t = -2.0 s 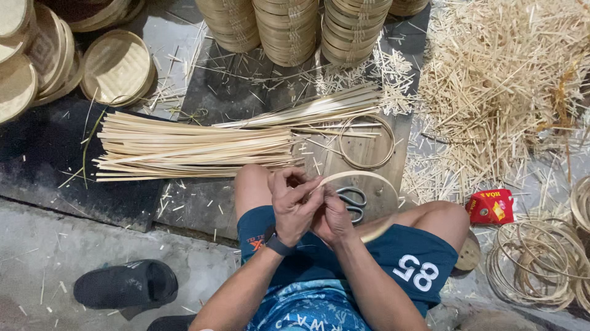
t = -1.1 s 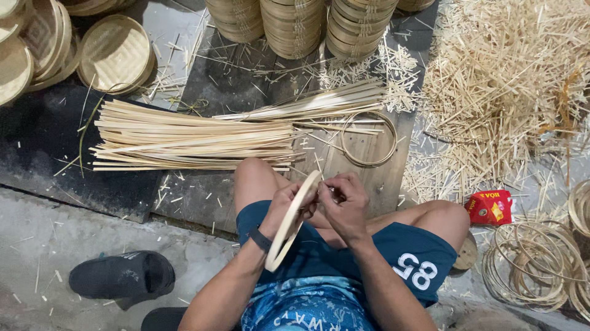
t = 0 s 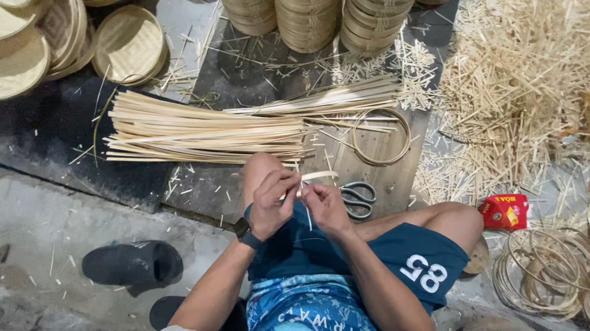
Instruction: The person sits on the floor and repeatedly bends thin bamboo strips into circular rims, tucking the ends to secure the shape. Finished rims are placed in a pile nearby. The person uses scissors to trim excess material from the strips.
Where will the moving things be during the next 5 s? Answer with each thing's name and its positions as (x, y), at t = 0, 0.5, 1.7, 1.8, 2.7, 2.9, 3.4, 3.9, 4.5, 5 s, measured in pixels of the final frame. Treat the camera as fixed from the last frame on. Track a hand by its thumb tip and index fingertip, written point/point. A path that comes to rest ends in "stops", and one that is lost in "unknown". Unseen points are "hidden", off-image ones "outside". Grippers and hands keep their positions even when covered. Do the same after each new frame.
bamboo strip rim: (309, 184) (313, 189) (334, 241) (331, 248) (313, 231) (318, 230) (311, 222) (376, 141) stops
bamboo strip rim: hidden hidden hidden hidden hidden hidden hidden (219, 154) (227, 159) (224, 173)
left hand: (297, 187)/(299, 177) (294, 185)/(298, 177) (310, 197)/(314, 203) (310, 195)/(313, 206) (295, 183)/(291, 198) (300, 183)/(288, 199) (295, 180)/(290, 195) (236, 138)/(240, 148) (241, 153)/(243, 159) (252, 170)/(254, 172)
right hand: (304, 189)/(301, 201) (310, 232)/(324, 242) (327, 206)/(326, 194) (319, 212)/(319, 201) (333, 190)/(328, 202) (341, 185)/(335, 201) (342, 194)/(340, 200) (369, 198)/(362, 202) (325, 182)/(333, 165) (343, 168)/(340, 167)

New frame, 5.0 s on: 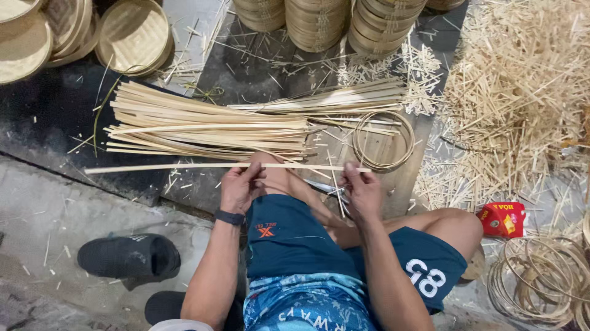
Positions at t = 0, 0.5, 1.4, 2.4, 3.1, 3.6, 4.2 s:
bamboo strip rim: (228, 166) (285, 195) (267, 194) (296, 198) (304, 164) (307, 165) (321, 167)
left hand: (256, 164)/(257, 166) (155, 161)/(171, 152) (275, 177)/(278, 181) (265, 165)/(271, 172) (279, 174)/(293, 176) (289, 180)/(299, 181) (303, 193)/(310, 192)
right hand: (348, 166)/(345, 165) (385, 152)/(395, 147) (292, 188)/(275, 185) (329, 175)/(335, 157) (314, 188)/(312, 181) (322, 191)/(319, 186) (327, 185)/(324, 182)

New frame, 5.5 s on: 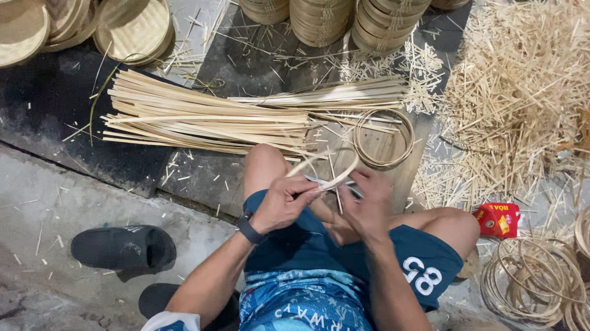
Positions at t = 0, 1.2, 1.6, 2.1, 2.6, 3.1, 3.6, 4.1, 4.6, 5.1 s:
bamboo strip rim: (323, 169) (326, 165) (370, 210) (331, 169) (353, 187) (347, 171) (344, 228) (315, 205) (294, 209) (288, 210)
left hand: (317, 193)/(322, 186) (319, 196)/(329, 193) (342, 219)/(346, 228) (319, 191)/(323, 188) (327, 203)/(334, 198) (327, 191)/(329, 179) (317, 191)/(317, 185) (314, 177)/(316, 177) (324, 186)/(328, 187) (323, 179)/(322, 187)
right hand: (339, 186)/(343, 174) (328, 207)/(329, 199) (332, 182)/(328, 187) (329, 220)/(328, 210) (339, 175)/(327, 175) (332, 183)/(328, 183) (322, 179)/(324, 176) (324, 197)/(330, 188) (329, 193)/(331, 189) (330, 186)/(332, 186)

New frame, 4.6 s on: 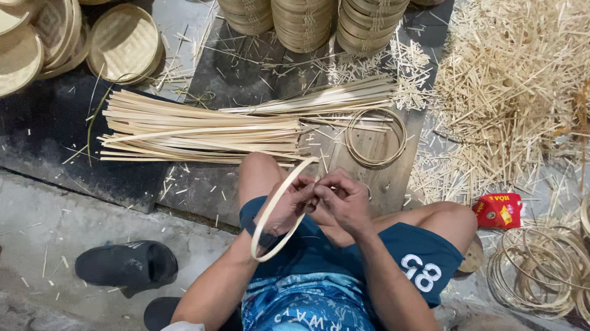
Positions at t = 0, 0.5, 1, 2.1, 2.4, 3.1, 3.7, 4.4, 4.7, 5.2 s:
bamboo strip rim: (284, 210) (279, 212) (313, 192) (303, 142) (326, 138) (304, 147) (311, 208) (336, 226) (319, 221) (321, 181)
left hand: (312, 185)/(317, 186) (311, 178)/(311, 186) (285, 162)/(282, 160) (316, 203)/(322, 194) (331, 197)/(341, 190) (319, 195)/(322, 187) (307, 180)/(316, 180) (320, 154)/(311, 190) (312, 166)/(306, 187) (276, 145)/(288, 165)
right hand: (318, 191)/(319, 187) (317, 184)/(319, 184) (346, 177)/(343, 174) (344, 191)/(346, 213) (335, 218)/(343, 230) (322, 195)/(322, 200) (322, 194)/(324, 181) (321, 190)/(324, 187) (331, 184)/(336, 179) (374, 165)/(358, 170)

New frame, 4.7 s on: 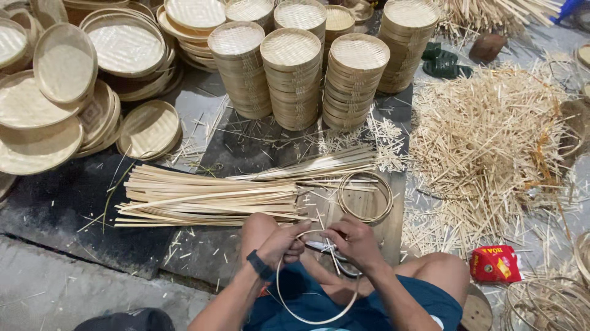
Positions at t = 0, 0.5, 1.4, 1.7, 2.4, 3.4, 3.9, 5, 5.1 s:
bamboo strip rim: (318, 277) (318, 236) (386, 194) stops
short thin bamboo sliver: (329, 244) (329, 244) (329, 244) (327, 219) (366, 210) hidden hidden hidden hidden
long pale bamboo strip: hidden hidden hidden hidden hidden (325, 141) (342, 137) (357, 201) (337, 187)
long thin bamboo strip: hidden hidden hidden hidden hidden hidden (349, 147) (358, 191) (363, 178)
left hand: (307, 219)/(303, 238) (274, 201)/(285, 219) (233, 208)/(224, 209) (234, 196)/(237, 198) (277, 170)/(274, 169) (290, 156)/(289, 155) (308, 159)/(307, 160) (303, 161)/(300, 157) (320, 171)/(317, 168)
right hand: (324, 233)/(328, 229) (361, 216)/(348, 221) (365, 222)/(362, 231) (327, 240)/(336, 241) (376, 223)/(373, 226) (368, 230)/(364, 230) (337, 182)/(338, 179) (362, 177)/(365, 177) (355, 177)/(359, 178)

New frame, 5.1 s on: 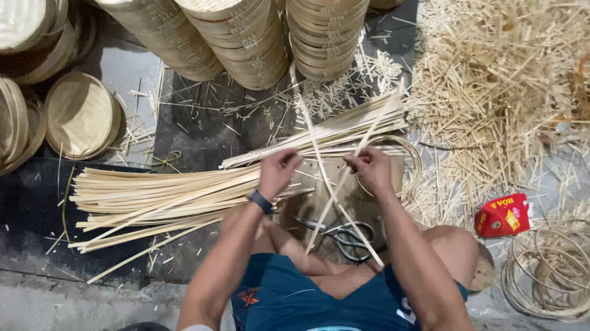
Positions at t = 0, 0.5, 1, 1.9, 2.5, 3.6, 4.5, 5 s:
long thin bamboo strip: (356, 158) (367, 163) (414, 148) (386, 201) (346, 188) (329, 193) (323, 179) (323, 179)
thin split bamboo strand: hidden hidden hidden hidden hidden hidden (339, 246) (249, 224)
left hand: (301, 158)/(297, 151) (334, 205)/(336, 198) (337, 227)/(336, 223) (310, 252)/(311, 247) (325, 239)/(326, 238) (274, 270)/(275, 266) (209, 196)/(211, 195) (208, 234)/(209, 230)
right hand: (346, 159)/(351, 157) (344, 204)/(342, 200) (343, 226)/(345, 226) (437, 188)/(434, 183) (333, 227)/(327, 219) (305, 252)/(301, 236) (338, 238)/(337, 238) (330, 194)/(331, 196)

